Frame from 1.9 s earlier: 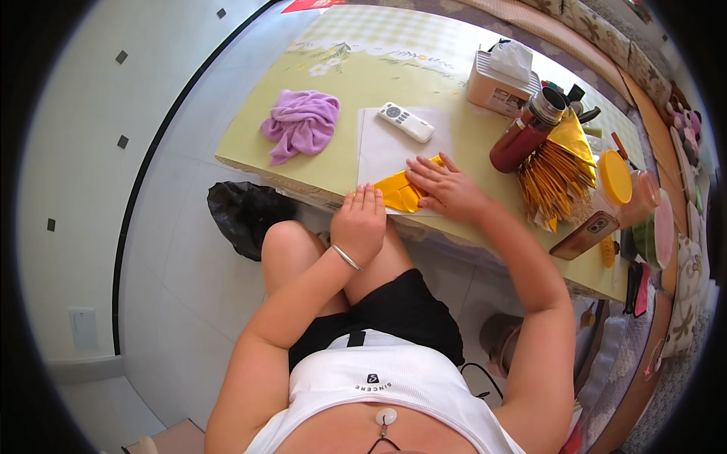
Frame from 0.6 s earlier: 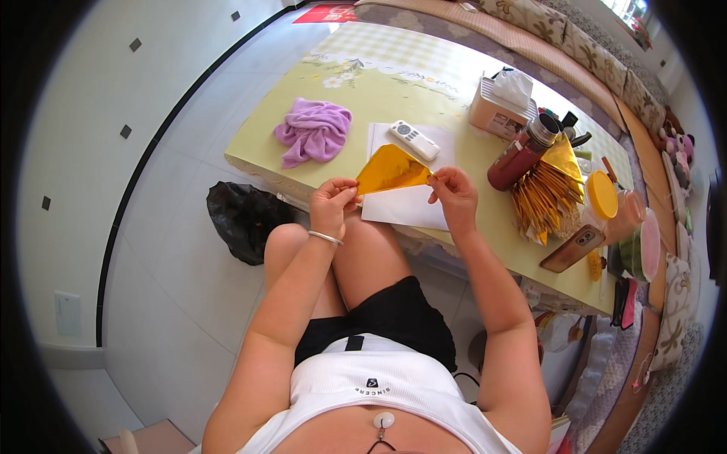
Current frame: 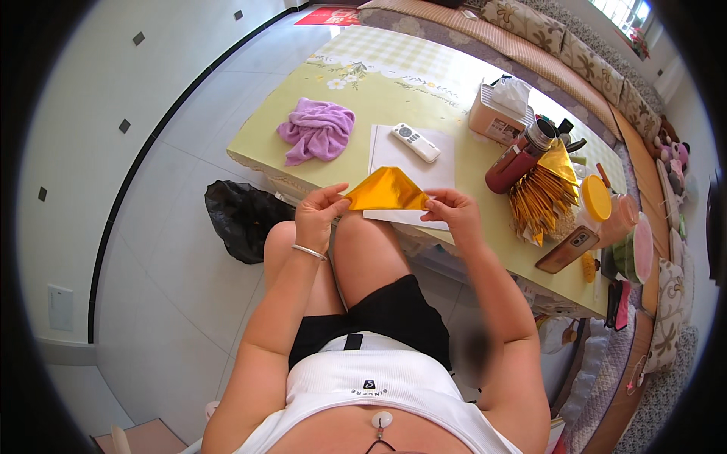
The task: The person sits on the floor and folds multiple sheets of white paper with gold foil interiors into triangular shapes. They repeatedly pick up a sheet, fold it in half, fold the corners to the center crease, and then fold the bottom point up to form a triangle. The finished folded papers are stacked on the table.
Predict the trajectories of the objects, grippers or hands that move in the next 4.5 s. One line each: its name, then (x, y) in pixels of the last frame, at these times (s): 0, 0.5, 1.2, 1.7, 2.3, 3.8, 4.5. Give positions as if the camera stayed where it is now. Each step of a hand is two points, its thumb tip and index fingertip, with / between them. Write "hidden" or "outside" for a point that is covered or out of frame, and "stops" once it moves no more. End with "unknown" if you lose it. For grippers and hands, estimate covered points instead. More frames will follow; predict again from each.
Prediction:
folded gold foil triangle: (387, 192) (415, 202) (574, 161) (562, 158) stops
white remote control: (416, 142) (416, 142) (416, 142) (416, 142) (413, 142) (412, 127) (412, 127)
left hand: (347, 200)/(345, 187) (379, 216)/(376, 217) (409, 250)/(414, 246) (385, 236)/(387, 216) (381, 215)/(383, 209) (379, 184)/(370, 164) (397, 196)/(402, 185)
right hand: (428, 199)/(424, 197) (462, 205)/(460, 202) (581, 126)/(581, 122) (562, 108)/(571, 89) (420, 163)/(427, 144) (453, 185)/(461, 192) (450, 185)/(463, 179)

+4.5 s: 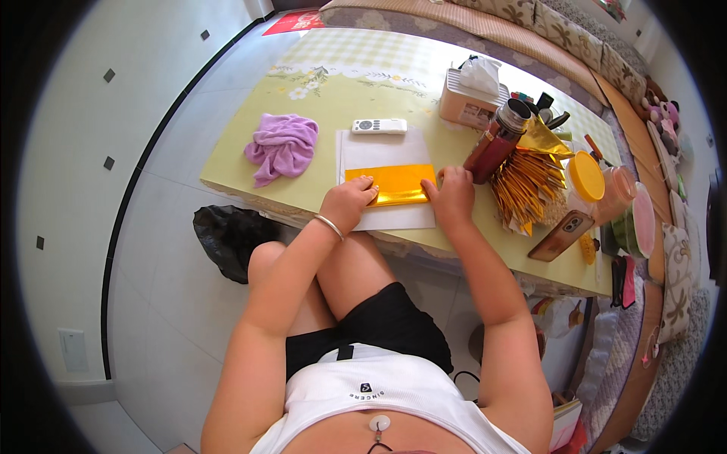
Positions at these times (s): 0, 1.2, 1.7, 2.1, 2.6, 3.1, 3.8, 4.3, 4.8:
white and gold foil sheet: (391, 185) (379, 196) (385, 201) (387, 209) (386, 203) (390, 204) (393, 214) stops
left hand: (372, 202)/(376, 189) (338, 180)/(338, 177) (345, 191)/(343, 196) (346, 197)/(339, 198) (350, 192)/(347, 193) (354, 198)/(350, 201) (366, 228)/(354, 215) (364, 222)/(355, 223) (366, 222)/(353, 226)
right hand: (427, 182)/(440, 173) (419, 186)/(422, 174) (421, 189)/(423, 195) (425, 195)/(427, 203) (424, 185)/(424, 192) (430, 191)/(433, 197) (432, 199)/(438, 204) (432, 206)/(440, 210) (432, 207)/(440, 211)

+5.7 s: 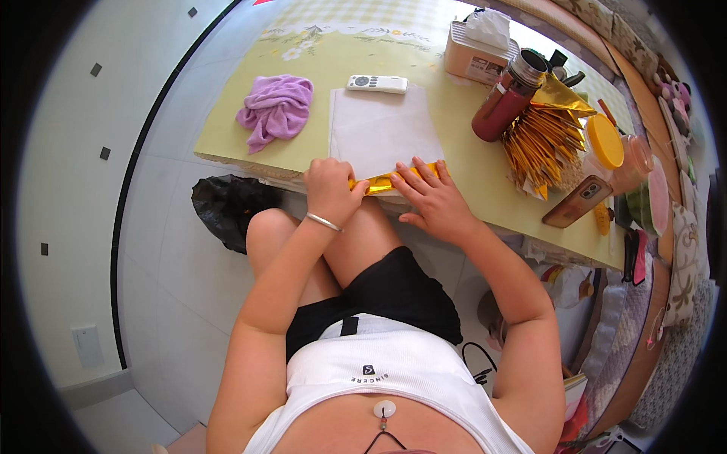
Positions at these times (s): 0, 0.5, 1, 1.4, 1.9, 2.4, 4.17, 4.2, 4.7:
white and gold foil sheet: (386, 182) (393, 181) (394, 184) (405, 183) (386, 174) (390, 159) (386, 153) (385, 154) (378, 146)
white and gold foil sheet: (382, 138) (382, 138) (382, 138) (382, 138) (415, 167) (402, 201) (382, 169) stops
left hand: (361, 182)/(349, 172) (401, 237)/(365, 185) (371, 205)/(355, 180) (372, 189)/(373, 190) (398, 207)/(405, 192) (355, 171)/(370, 175) (356, 174)/(354, 171) (356, 171)/(353, 169) (348, 152)/(339, 155)
right hand: (402, 216)/(397, 175) (424, 212)/(426, 164) (442, 178)/(435, 162) (442, 194)/(444, 183) (421, 223)/(420, 207) (444, 203)/(431, 185) (418, 153)/(422, 154) (417, 149)/(422, 151) (405, 133)/(416, 135)

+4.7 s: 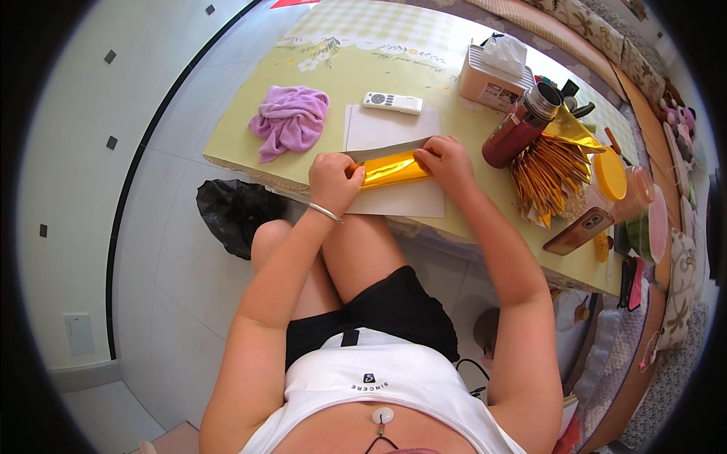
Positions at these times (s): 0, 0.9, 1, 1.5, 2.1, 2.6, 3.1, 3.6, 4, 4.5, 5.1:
white and gold foil sheet: (390, 166) (389, 159) (389, 159) (391, 158) (385, 159) (387, 156) (382, 153) (381, 160) (390, 181) stops
left hand: (360, 169)/(350, 172) (407, 204)/(390, 159) (407, 204)/(391, 159) (403, 217)/(393, 162) (392, 200)/(390, 190) (396, 180)/(390, 180) (393, 174)/(386, 179) (365, 188)/(363, 178) (361, 216)/(372, 199) (361, 198)/(362, 181) (369, 175)/(356, 175)
right hand: (417, 155)/(427, 157) (420, 144)/(430, 150) (419, 145)/(430, 147) (403, 204)/(411, 161) (422, 200)/(421, 197) (418, 177)/(424, 177) (393, 209)/(402, 169) (395, 224)/(387, 184) (418, 201)/(416, 194) (387, 198)/(394, 194) (391, 191)/(394, 182)

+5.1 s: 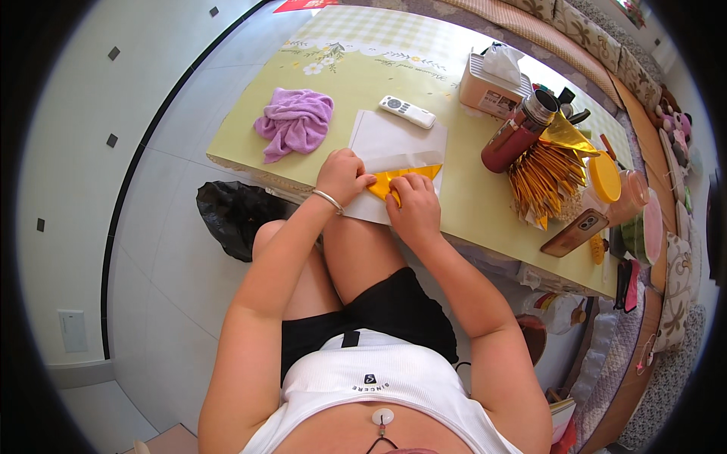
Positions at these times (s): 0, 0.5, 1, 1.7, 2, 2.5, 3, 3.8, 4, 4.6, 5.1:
white and gold foil sheet: (392, 178) (389, 177) (393, 184) (396, 188) (396, 207) (394, 184) (390, 170) (383, 187) (386, 203) (595, 128) (555, 131)
left hand: (371, 178)/(358, 177) (363, 185)/(362, 178) (373, 168)/(373, 149) (359, 206)/(365, 182) (364, 216)/(365, 197) (355, 191)/(355, 188) (340, 183)/(337, 177) (329, 202)/(324, 180) (333, 213)/(327, 194) (398, 256)/(402, 232) (374, 257)/(378, 248)
right hand: (393, 194)/(396, 185) (393, 192)/(390, 174) (420, 169)/(412, 137) (426, 200)/(423, 170) (431, 217)/(425, 190) (431, 197)/(435, 185) (443, 184)/(442, 171) (443, 194)/(436, 191) (438, 217)/(437, 215) (625, 96)/(625, 91) (542, 100)/(543, 95)

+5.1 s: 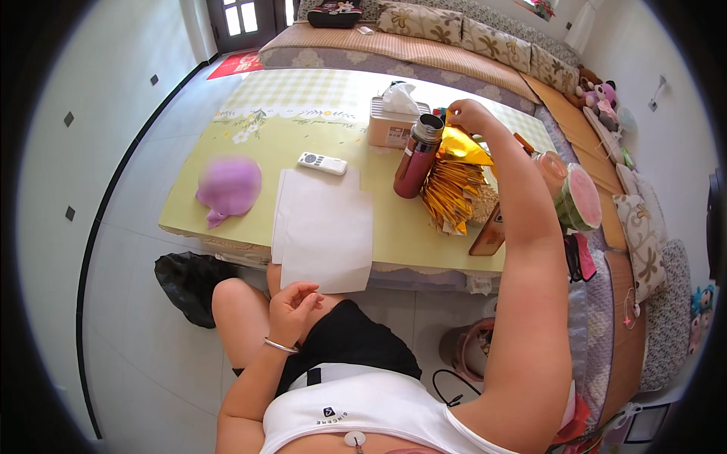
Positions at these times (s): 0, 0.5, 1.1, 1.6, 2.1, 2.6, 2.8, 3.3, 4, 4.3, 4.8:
white and gold foil sheet: (461, 145) (454, 151) (450, 164) (443, 178) (441, 182) (437, 186) (439, 184) (447, 189) (445, 174) stops
stack of folded gold papers: (451, 191) (451, 191) (444, 200) (444, 205) (446, 207) (446, 208) (447, 207) (449, 209) (444, 204) stops
left hand: (315, 295)/(317, 287) (318, 297)/(321, 291) (314, 299)/(317, 292) (313, 300)/(316, 293) (314, 301)/(317, 295) (318, 302)/(320, 294) (315, 303)/(317, 295) (313, 303)/(315, 296) (314, 300)/(316, 295) (281, 285)/(287, 266) (284, 267)/(296, 244)
right hand: (445, 121)/(446, 117) (455, 147)/(454, 143) (455, 174)/(456, 167) (458, 186)/(454, 176) (456, 188)/(453, 181) (448, 195)/(451, 186) (451, 194)/(455, 181) (456, 167)/(457, 160) (436, 196)/(440, 175) (385, 268)/(362, 250) (368, 249)/(367, 246)

